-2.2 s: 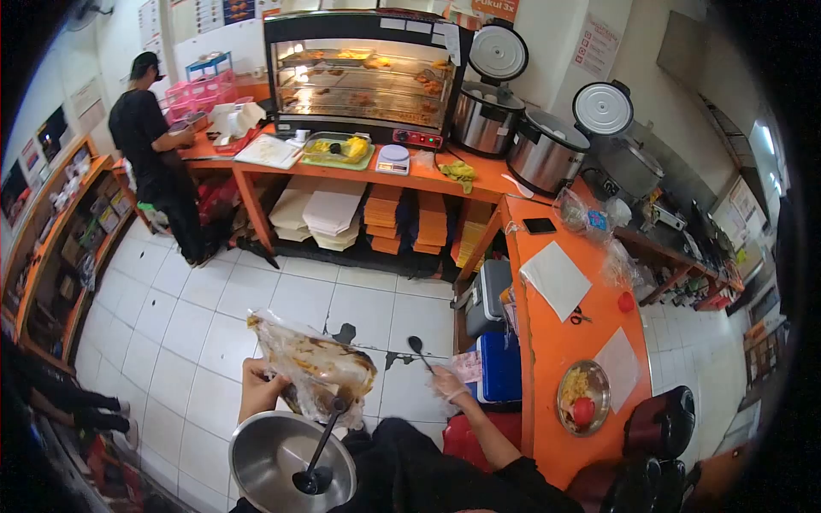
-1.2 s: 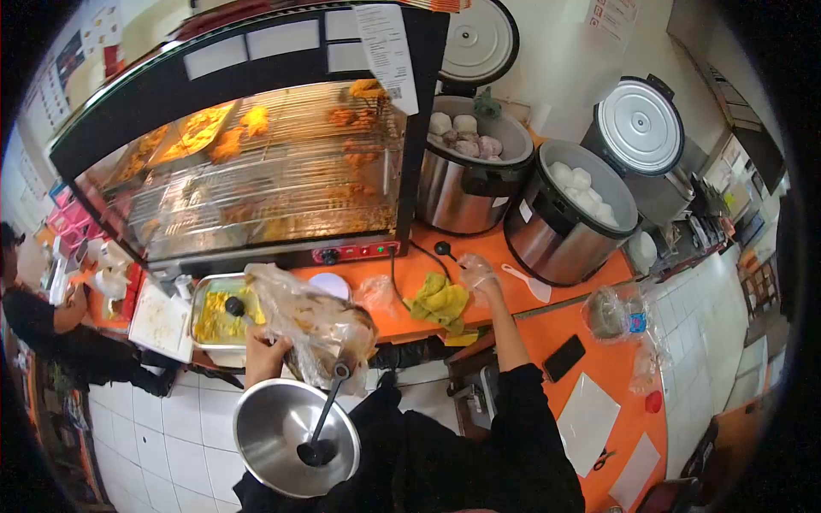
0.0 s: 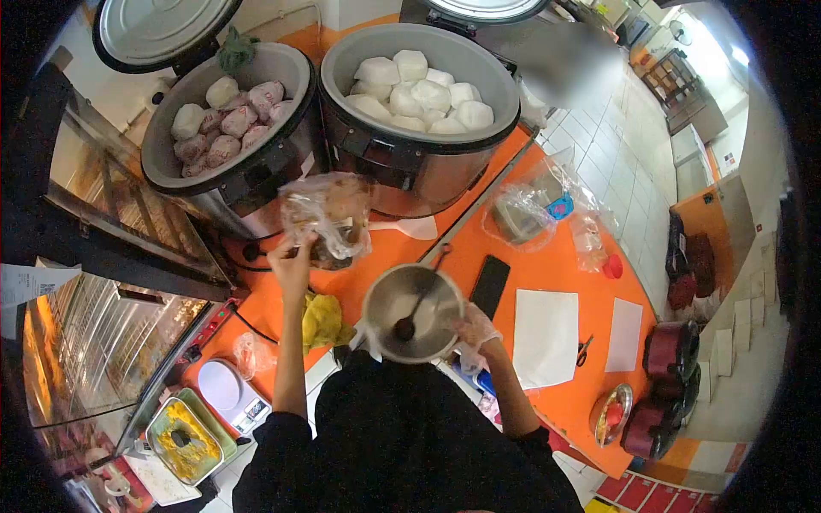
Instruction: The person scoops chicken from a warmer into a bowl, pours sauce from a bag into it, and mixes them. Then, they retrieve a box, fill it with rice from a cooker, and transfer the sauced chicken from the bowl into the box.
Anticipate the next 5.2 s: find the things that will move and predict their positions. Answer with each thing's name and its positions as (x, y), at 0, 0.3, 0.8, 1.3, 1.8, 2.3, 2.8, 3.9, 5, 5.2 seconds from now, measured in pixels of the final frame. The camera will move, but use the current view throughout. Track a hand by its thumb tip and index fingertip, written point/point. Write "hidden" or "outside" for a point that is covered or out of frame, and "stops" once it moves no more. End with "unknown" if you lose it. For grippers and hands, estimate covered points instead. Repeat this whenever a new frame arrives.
steel mixing bowl: (413, 313) (442, 280) (445, 271) (446, 273) (456, 269) (539, 340) (538, 408) (547, 420) (501, 368) (370, 369)
black ladle with ring handle: (421, 296) (450, 270) (448, 256) (446, 258) (458, 253) (545, 323) (549, 403) (551, 431) (492, 366) (361, 371)
plastic bag of brown sauce: (327, 221) (341, 220) (346, 240) (344, 260) stops
white paper sheet: (546, 337) (546, 337) (546, 337) (546, 337) (546, 337) (546, 337) (549, 336) (606, 340) stops
left hand: (308, 231)/(308, 242) (330, 231)/(331, 238) (337, 247)/(333, 252) (335, 269)/(322, 258) (356, 298)/(329, 296) (477, 352)/(485, 345) (536, 331)/(538, 298) (548, 346)/(549, 337) (276, 446)/(276, 432) (232, 429)/(230, 424)
right hand: (445, 323)/(445, 308) (471, 293)/(480, 272) (483, 265)/(490, 259) (482, 263)/(491, 261) (483, 261)/(493, 260) (562, 347)/(568, 339) (549, 424)/(549, 418) (553, 440)/(557, 435) (369, 353)/(373, 329) (332, 380)/(336, 356)

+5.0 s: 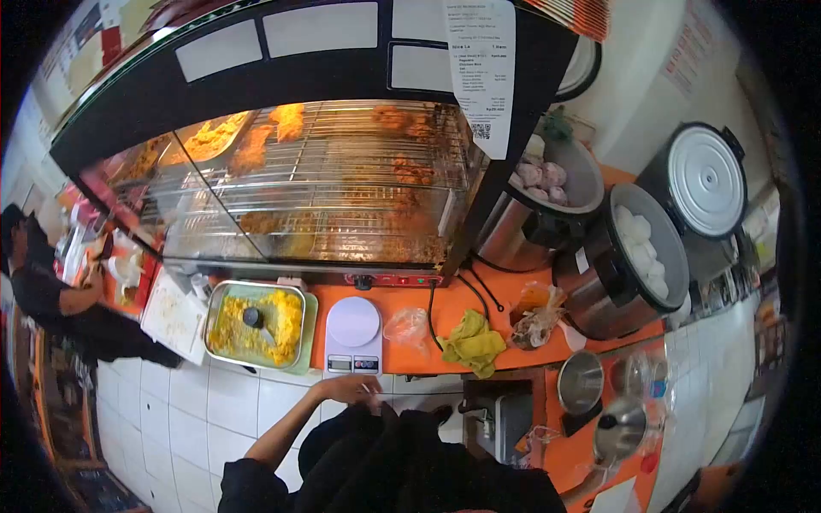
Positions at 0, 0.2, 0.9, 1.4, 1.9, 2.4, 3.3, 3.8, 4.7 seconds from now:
steel mixing bowl: (620, 430) (549, 390) (349, 313) stops
black ladle with ring handle: (618, 425) (546, 386) (364, 311) stops
sliding glass warmer door: (167, 199) (167, 199) (167, 199) (167, 199) (167, 199) (190, 209) (215, 211) (223, 210) (237, 177)
left hand: (375, 403)/(380, 393) (343, 359)/(343, 354) (338, 395)/(347, 374) (308, 364)/(313, 357) (156, 238)/(143, 231) (129, 217)/(116, 222) (167, 224)/(161, 225) (185, 223)/(185, 220) (144, 264)/(151, 260)
right hand: (536, 385)/(545, 372) (500, 385)/(511, 372) (377, 323)/(385, 321) (366, 358)/(384, 345) (361, 365)/(391, 345) (363, 363)/(388, 348) (383, 361)/(388, 350) (413, 340)/(420, 335) (125, 160)/(130, 148)

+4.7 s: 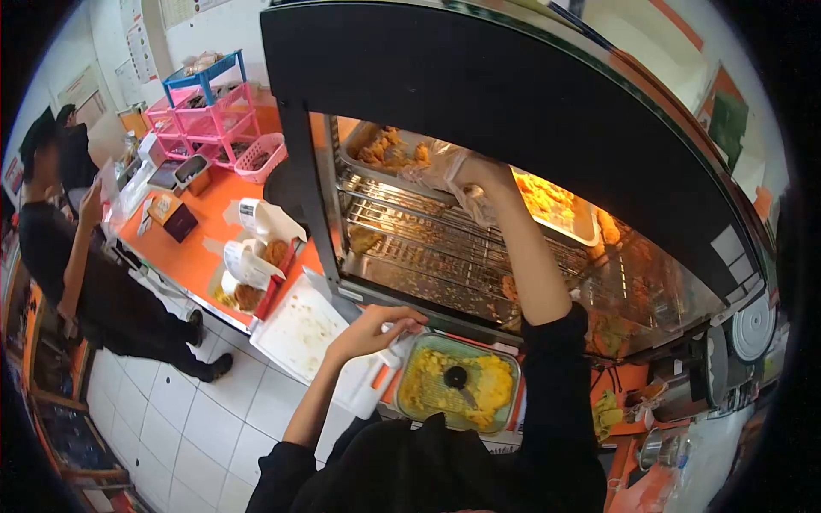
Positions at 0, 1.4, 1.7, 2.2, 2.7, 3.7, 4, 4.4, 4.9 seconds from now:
fried chicken pieces: hidden hidden (470, 179) (532, 292) (561, 373) (549, 391) stops
left hand: (412, 322)/(424, 317) (382, 253)/(401, 248) (441, 244)/(482, 244) (504, 322)/(532, 329) (502, 400)/(516, 406) (449, 372)/(459, 370) (396, 351)/(408, 343) (321, 334)/(331, 325) (281, 327)/(289, 321)
right hand: (417, 143)/(419, 128) (405, 145)/(411, 134) (403, 180)/(402, 170) (531, 273)/(503, 266) (557, 380)/(568, 371) (626, 375)/(621, 362) (628, 366)/(619, 355) (465, 264)/(460, 236) (376, 150)/(374, 143)

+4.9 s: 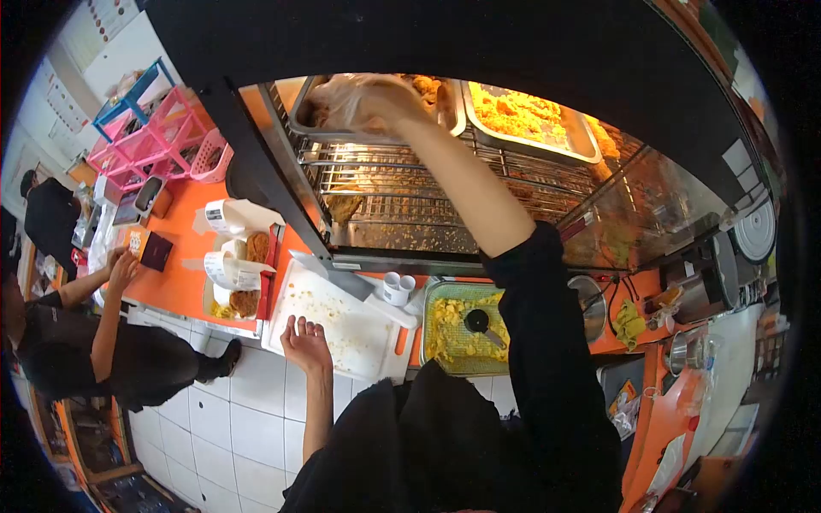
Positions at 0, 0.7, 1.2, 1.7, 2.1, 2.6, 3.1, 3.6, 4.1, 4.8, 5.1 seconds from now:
steel mixing bowl: (588, 308) (588, 308) (588, 308) (588, 308) (588, 308) (588, 308) (594, 316) (640, 410) (665, 428) stops
black ladle with ring handle: (593, 299) (593, 299) (593, 299) (593, 299) (593, 299) (593, 302) (620, 339) (628, 446) (668, 461) (664, 443) (661, 448)
fried chicken pieces: (572, 314) (572, 314) (572, 314) (572, 314) (572, 314) (572, 314) (582, 320) (627, 411) (656, 429) stops
left hand: (286, 328)/(292, 317) (340, 308)/(349, 299) (404, 321)/(410, 316) (415, 328)/(420, 322) (417, 334)/(422, 328) (567, 334)/(560, 327) (572, 328)/(568, 310) (625, 412)/(631, 397) (659, 427)/(665, 414) (661, 320)/(656, 315) (668, 326)/(666, 322)
right hand: (330, 108)/(325, 101) (459, 168)/(430, 146) (592, 306)/(596, 287) (703, 349)/(710, 330) (700, 341)/(704, 327) (605, 290)/(610, 291) (635, 353)/(637, 350) (627, 468)/(626, 470) (659, 482)/(660, 477) (661, 461)/(659, 458) (668, 460)/(665, 458)

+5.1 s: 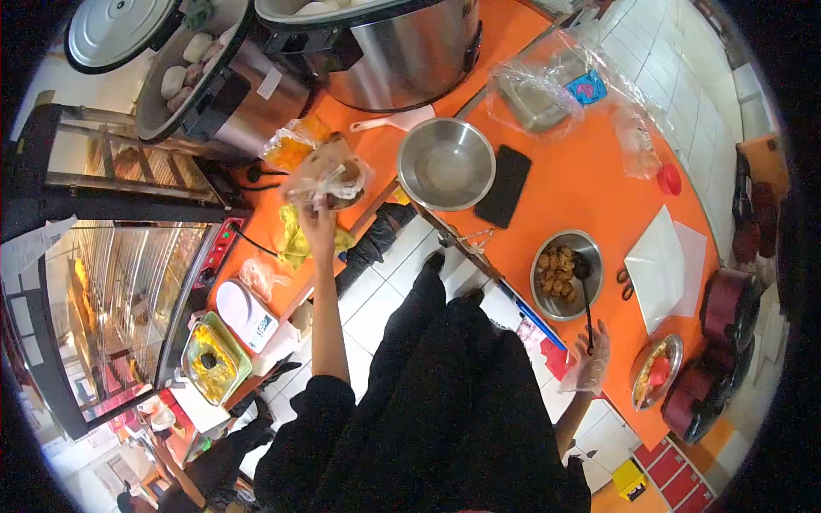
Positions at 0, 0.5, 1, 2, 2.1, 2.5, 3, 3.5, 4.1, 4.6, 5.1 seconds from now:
plastic bag of brown sauce: (328, 177) (495, 231) (534, 265) (537, 278) (533, 285) (546, 314) (539, 305) (542, 315) (543, 322) (565, 340) (570, 332)
left hand: (322, 194)/(320, 187) (464, 248)/(460, 233) (513, 310)/(512, 294) (511, 305)/(513, 288) (509, 303)/(512, 287) (514, 306)/(516, 299) (511, 305)/(513, 294) (519, 310)/(516, 293) (516, 309)/(508, 300) (559, 333)/(557, 313) (562, 331)/(558, 322)
right hand: (603, 336)/(602, 323) (491, 301)/(501, 261) (528, 323)/(537, 295) (533, 323)/(531, 305) (537, 322)/(532, 304) (540, 326)/(548, 300) (542, 324)/(545, 306) (549, 325)/(544, 306) (550, 317)/(540, 304) (560, 331)/(552, 319) (598, 308)/(613, 304)

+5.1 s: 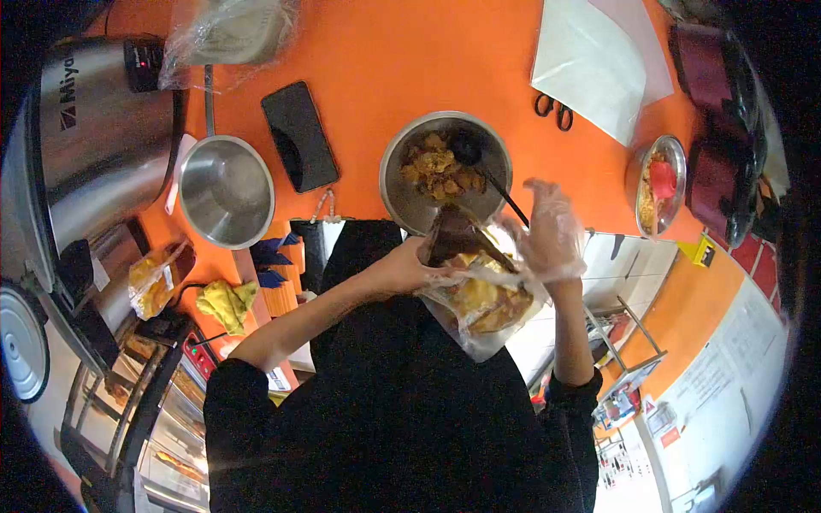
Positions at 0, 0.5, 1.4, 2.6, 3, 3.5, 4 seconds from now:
black ladle with ring handle: (495, 185) (489, 202) (496, 215) (485, 216) (491, 217) (489, 221) (501, 201)
plastic bag of brown sauce: (475, 280) (483, 280) (474, 293) (488, 284) (481, 291) (477, 293) (469, 306)
left hand: (464, 281)/(466, 251) (471, 278)/(479, 246) (482, 261)/(491, 246) (483, 258)/(494, 256) (482, 246)/(488, 253) (474, 262)/(475, 239) (472, 276)/(474, 261)
right hand: (513, 205)/(534, 186) (505, 257)/(513, 250) (524, 240)/(524, 259) (525, 247)/(515, 240) (522, 244)/(515, 247) (516, 257)/(503, 251) (503, 254)/(512, 214)

